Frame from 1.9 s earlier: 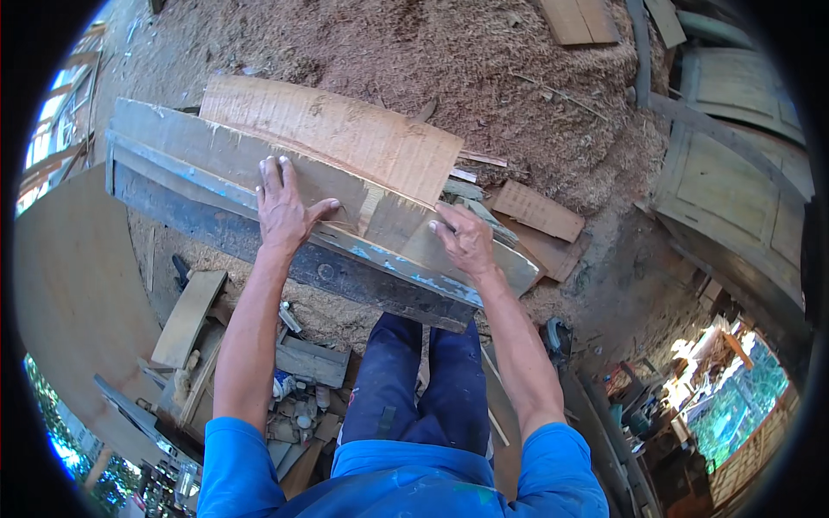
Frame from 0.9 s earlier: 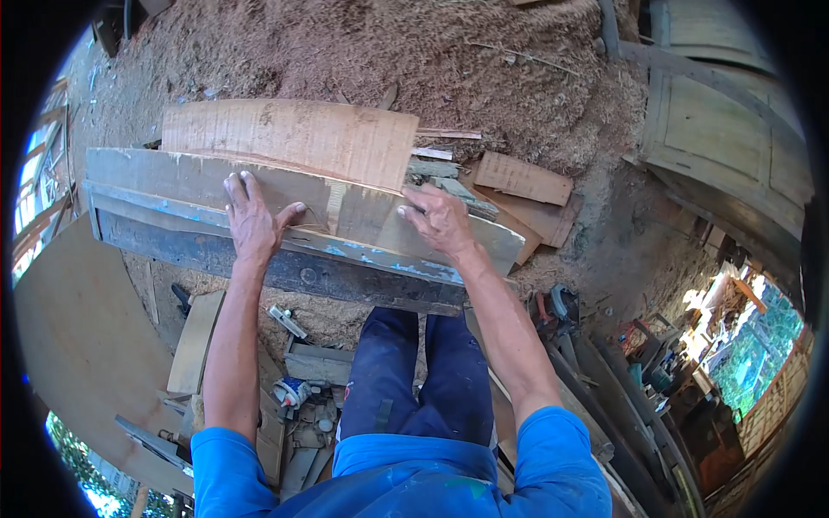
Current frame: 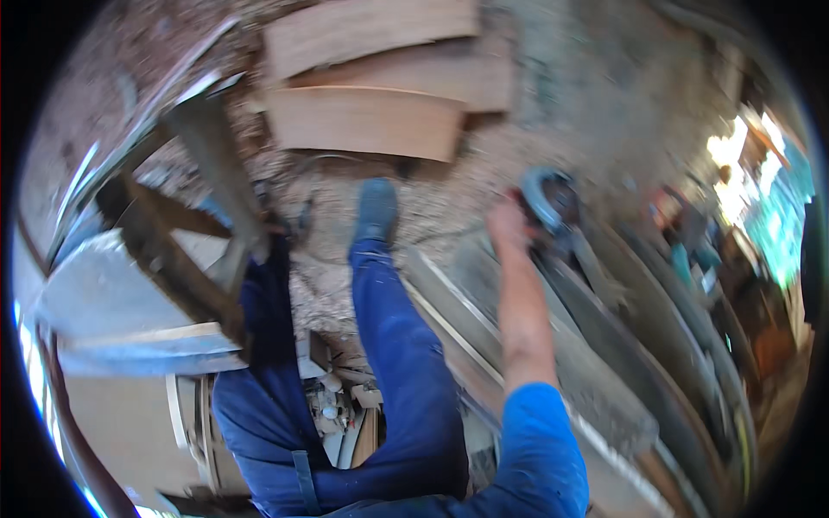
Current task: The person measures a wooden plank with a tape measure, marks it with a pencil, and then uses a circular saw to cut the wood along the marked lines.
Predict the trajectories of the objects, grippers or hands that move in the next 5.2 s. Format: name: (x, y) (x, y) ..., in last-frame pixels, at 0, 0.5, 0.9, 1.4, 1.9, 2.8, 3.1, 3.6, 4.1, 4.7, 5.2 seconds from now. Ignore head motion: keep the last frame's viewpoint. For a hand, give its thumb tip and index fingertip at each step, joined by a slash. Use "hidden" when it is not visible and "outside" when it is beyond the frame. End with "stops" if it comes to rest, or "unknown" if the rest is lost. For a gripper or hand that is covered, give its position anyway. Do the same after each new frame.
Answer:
red and grey circular saw: (544, 205) (573, 228) (555, 394) hidden hidden hidden hidden hidden hidden hidden hidden
left hand: (44, 336)/(38, 321) (64, 301)/(44, 300) (78, 280)/(58, 302) (68, 276)/(66, 315) (68, 271)/(67, 310) (62, 268)/(52, 282) (63, 268)/(51, 283) unknown
right hand: (497, 219)/(502, 211) (541, 225)/(546, 201) (610, 327)/(650, 277) unknown

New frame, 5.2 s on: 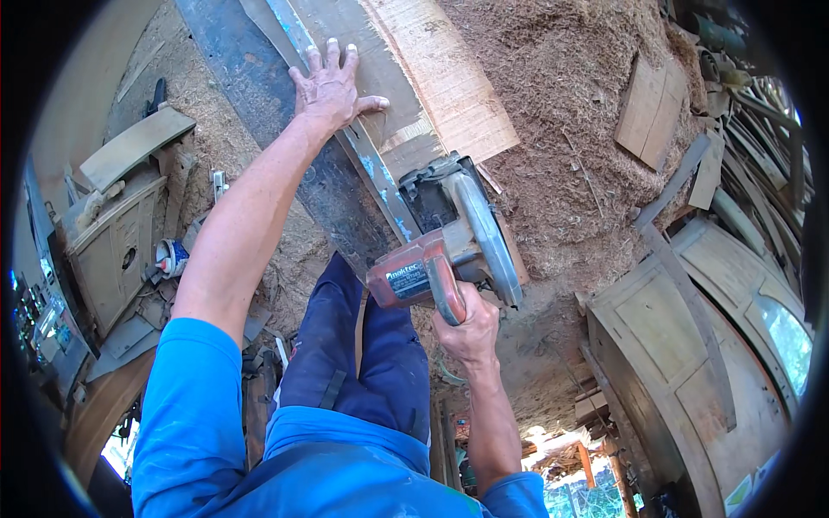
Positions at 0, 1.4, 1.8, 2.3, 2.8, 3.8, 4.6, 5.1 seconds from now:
red and grey circular saw: (447, 243) (431, 220) (431, 223) (409, 187) (398, 160) (372, 107) (376, 93) (362, 87)
left hand: (383, 100)/(349, 45) (390, 105)/(355, 49) (392, 105)/(356, 49) (353, 98)/(361, 54) (336, 108)/(360, 54) (336, 113)/(352, 37) (347, 262)/(353, 251) (421, 232)/(431, 216)
right hand: (442, 306)/(448, 288) (425, 287)/(434, 259) (430, 288)/(438, 267) (409, 254)/(418, 229) (392, 227)/(400, 203) (358, 172)/(370, 143) (328, 155)/(349, 133) (341, 141)/(355, 124)

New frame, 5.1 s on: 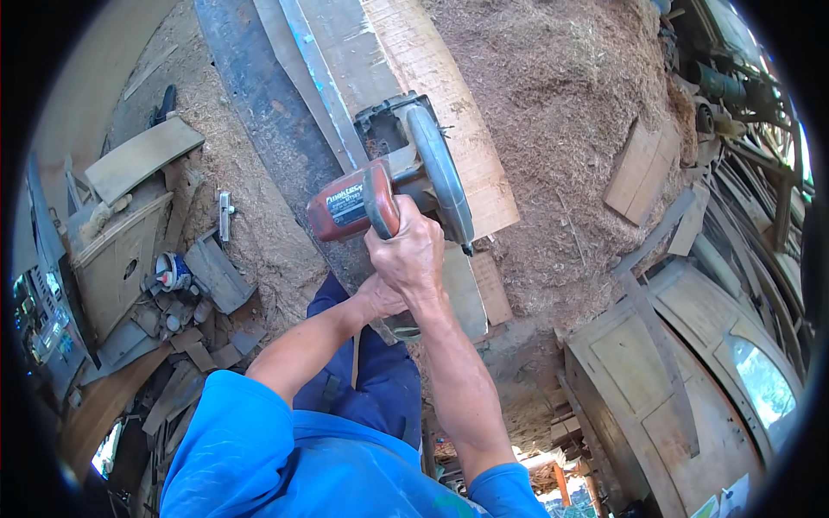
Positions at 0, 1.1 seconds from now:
red and grey circular saw: (395, 175) (361, 120)
right hand: (375, 225)/(387, 210) (343, 159)/(355, 150)

